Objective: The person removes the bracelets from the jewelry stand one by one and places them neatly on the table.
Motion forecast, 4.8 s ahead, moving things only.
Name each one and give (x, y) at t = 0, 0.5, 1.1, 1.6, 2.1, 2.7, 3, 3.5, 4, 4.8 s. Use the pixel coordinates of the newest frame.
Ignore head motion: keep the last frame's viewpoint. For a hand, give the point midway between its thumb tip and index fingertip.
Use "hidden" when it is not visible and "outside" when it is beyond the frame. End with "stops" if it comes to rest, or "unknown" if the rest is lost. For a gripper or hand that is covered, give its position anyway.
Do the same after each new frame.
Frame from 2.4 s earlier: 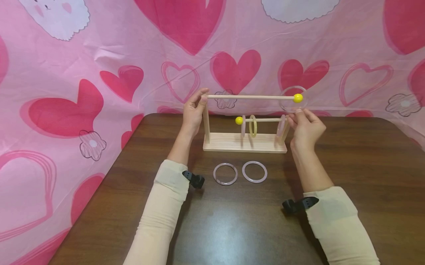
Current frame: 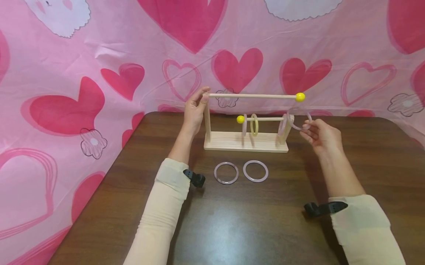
translucent mauve bangle: (299, 119) (298, 125) (294, 142) (287, 154) (284, 165) (283, 169) (282, 170) (280, 173) stops
right hand: (311, 120) (309, 124) (299, 138) (295, 150) (294, 161) (295, 166) (296, 166) (293, 160) (282, 153) (255, 132)

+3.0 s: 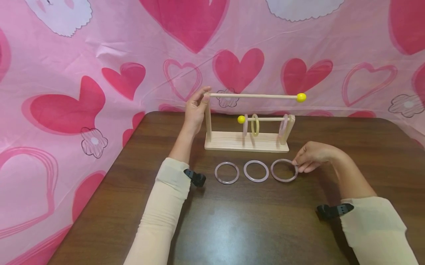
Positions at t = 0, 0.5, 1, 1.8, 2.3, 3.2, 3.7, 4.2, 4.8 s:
right hand: (296, 167) (294, 160) (283, 154) (256, 132) (249, 128) (248, 126) (248, 124) (250, 125) (257, 124)

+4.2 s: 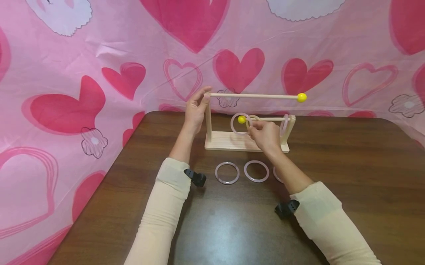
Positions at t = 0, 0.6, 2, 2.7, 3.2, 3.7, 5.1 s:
pale pink bangle: (241, 124) (246, 125) (264, 123) (280, 123) (290, 124) (297, 129) (316, 162)
right hand: (250, 125) (257, 124) (277, 122) (290, 122) (302, 124) (311, 130) (329, 161)

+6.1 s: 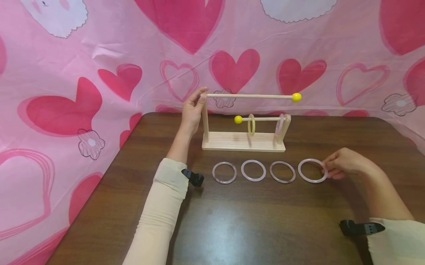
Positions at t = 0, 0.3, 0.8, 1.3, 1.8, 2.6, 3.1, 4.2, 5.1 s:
right hand: (326, 170) (327, 171) (327, 169) (318, 162) (310, 144) (304, 124) (293, 121) (267, 125) (253, 130)

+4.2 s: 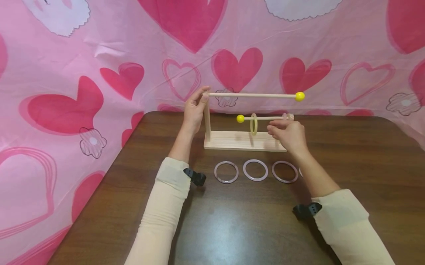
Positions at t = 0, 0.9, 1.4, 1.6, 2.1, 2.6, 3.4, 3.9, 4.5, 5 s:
yellow bangle: (254, 124) (254, 124) (252, 124) (251, 122) (248, 120) (244, 120) (251, 120) (258, 117) (265, 122) (273, 122)
right hand: (270, 125) (255, 129) (257, 127) (257, 126) (256, 124) (254, 123) (261, 120) (268, 118) (276, 121) (285, 123)

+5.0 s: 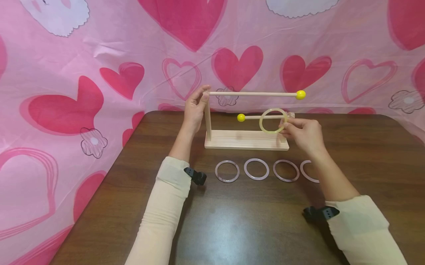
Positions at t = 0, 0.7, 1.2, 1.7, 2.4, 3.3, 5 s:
yellow bangle: (274, 121) (282, 121) (289, 123) (297, 127) (309, 135) (332, 149) (345, 171)
right hand: (286, 122) (295, 122) (303, 124) (309, 127) (324, 134) (348, 147) (362, 171)

